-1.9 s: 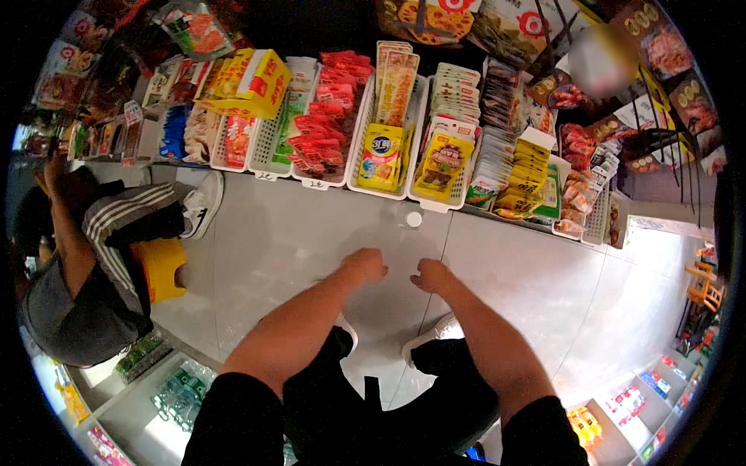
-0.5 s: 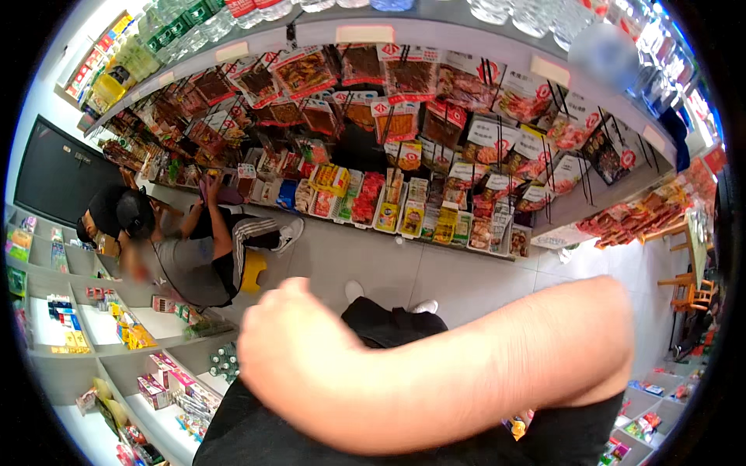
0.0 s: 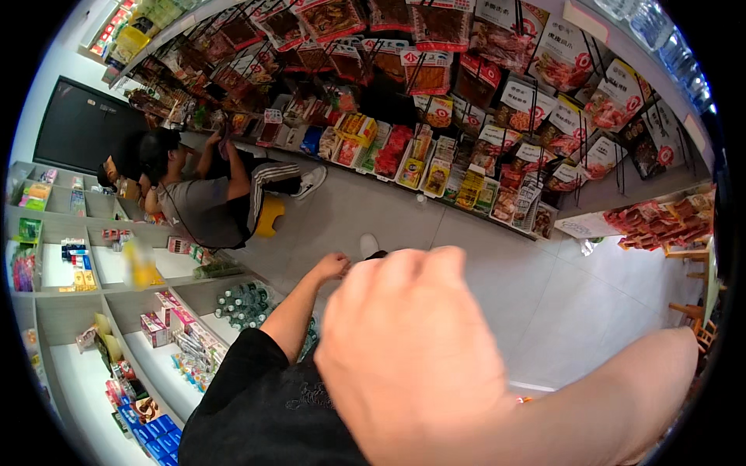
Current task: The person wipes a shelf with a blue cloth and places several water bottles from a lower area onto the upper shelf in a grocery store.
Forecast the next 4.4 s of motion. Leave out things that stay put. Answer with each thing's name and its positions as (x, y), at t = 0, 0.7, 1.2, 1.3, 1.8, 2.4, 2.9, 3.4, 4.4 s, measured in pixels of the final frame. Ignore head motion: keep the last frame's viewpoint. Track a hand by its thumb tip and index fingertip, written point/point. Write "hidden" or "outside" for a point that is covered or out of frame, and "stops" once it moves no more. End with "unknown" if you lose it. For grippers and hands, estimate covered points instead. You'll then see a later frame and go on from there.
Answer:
left hand: (348, 260)/(348, 262) (364, 240)/(363, 243) (355, 241)/(355, 245) (355, 241)/(355, 243) (416, 232)/(413, 234) (356, 255)/(355, 261) (420, 149)/(419, 151) outside unknown

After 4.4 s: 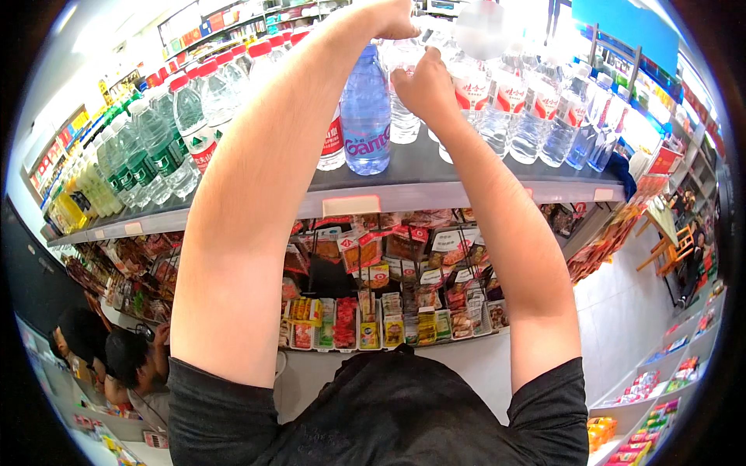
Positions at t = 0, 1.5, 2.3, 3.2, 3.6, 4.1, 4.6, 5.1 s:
clear water bottle with red-and-white label and white cap: (403, 93) (410, 108) (413, 94) (412, 92) (414, 99) (427, 116) (439, 250) (416, 393)
left hand: (408, 30)/(396, 22) (408, 23)/(404, 21) (407, 29)/(398, 29) (404, 28)/(397, 30) (418, 26)/(414, 27) (449, 2)/(439, 2) (452, 250)/(459, 213) (424, 390)/(422, 374)
right hand: (395, 70)/(429, 52) (411, 79)/(438, 57) (458, 128)/(488, 118) (457, 139)/(487, 129) (431, 147)/(451, 133) (415, 158)/(453, 129) (424, 312)/(436, 268) (423, 411)/(421, 385)

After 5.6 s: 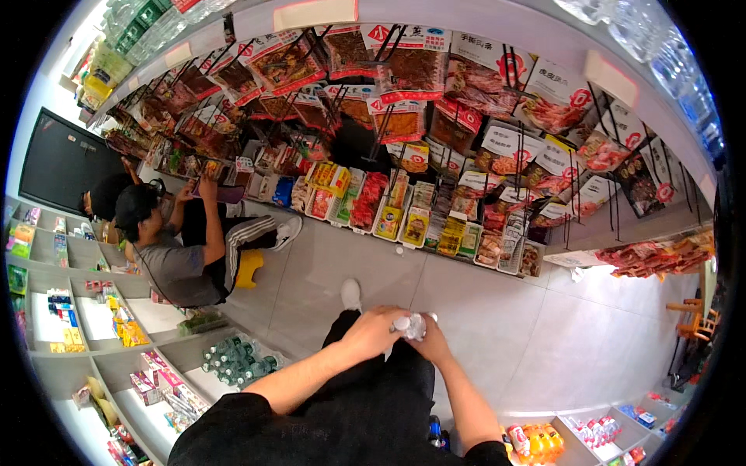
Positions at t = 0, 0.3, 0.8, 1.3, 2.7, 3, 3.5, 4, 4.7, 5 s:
clear water bottle with red-and-white label and white cap: (411, 327) (401, 314) (396, 293) (399, 287) hidden hidden hidden hidden hidden hidden
left hand: (402, 330)/(406, 314) (395, 319)/(400, 305) (394, 300)/(399, 290) (396, 293)/(401, 283) (410, 263)/(412, 261) (410, 265)/(409, 265) (409, 258)/(408, 265) (408, 250)/(407, 257) stops
right hand: (407, 339)/(420, 314) (393, 326)/(409, 306) (389, 307)/(405, 290) (397, 295)/(406, 283) (405, 273)/(410, 267) (402, 268)/(407, 262) (397, 262)/(402, 256) stops

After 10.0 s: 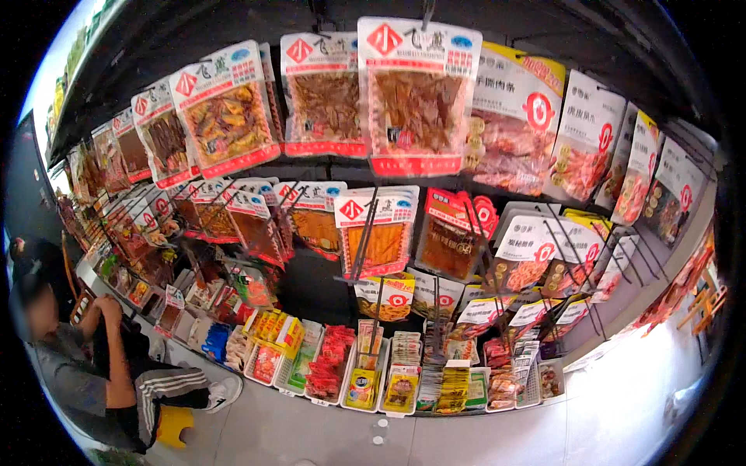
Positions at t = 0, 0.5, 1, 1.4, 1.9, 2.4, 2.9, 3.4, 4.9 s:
left hand: (370, 456)/(368, 457) outside outside outside outside outside (319, 455)/(320, 446) unknown
right hand: (385, 464)/(389, 459) outside outside outside outside outside (506, 445)/(505, 442) unknown

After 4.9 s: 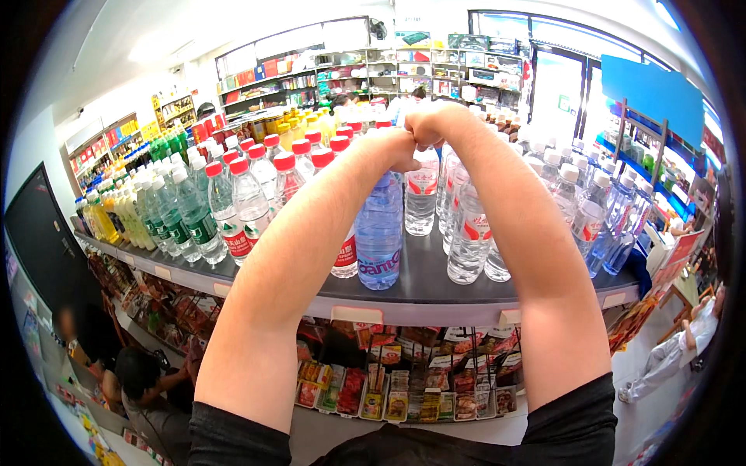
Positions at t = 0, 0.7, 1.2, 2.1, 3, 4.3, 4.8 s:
clear water bottle with red-and-white label and white cap: (421, 189) (425, 193) (428, 215) (432, 255) (399, 407) (370, 454) outside
left hand: (417, 171)/(415, 150) (424, 179)/(418, 155) (429, 192)/(417, 166) (436, 218)/(408, 185) (388, 432)/(391, 398) outside/(367, 442) outside
right hand: (423, 145)/(416, 142) (430, 161)/(422, 150) (431, 169)/(419, 157) (442, 185)/(433, 170) (415, 402)/(416, 386) (355, 452)/(366, 449) outside

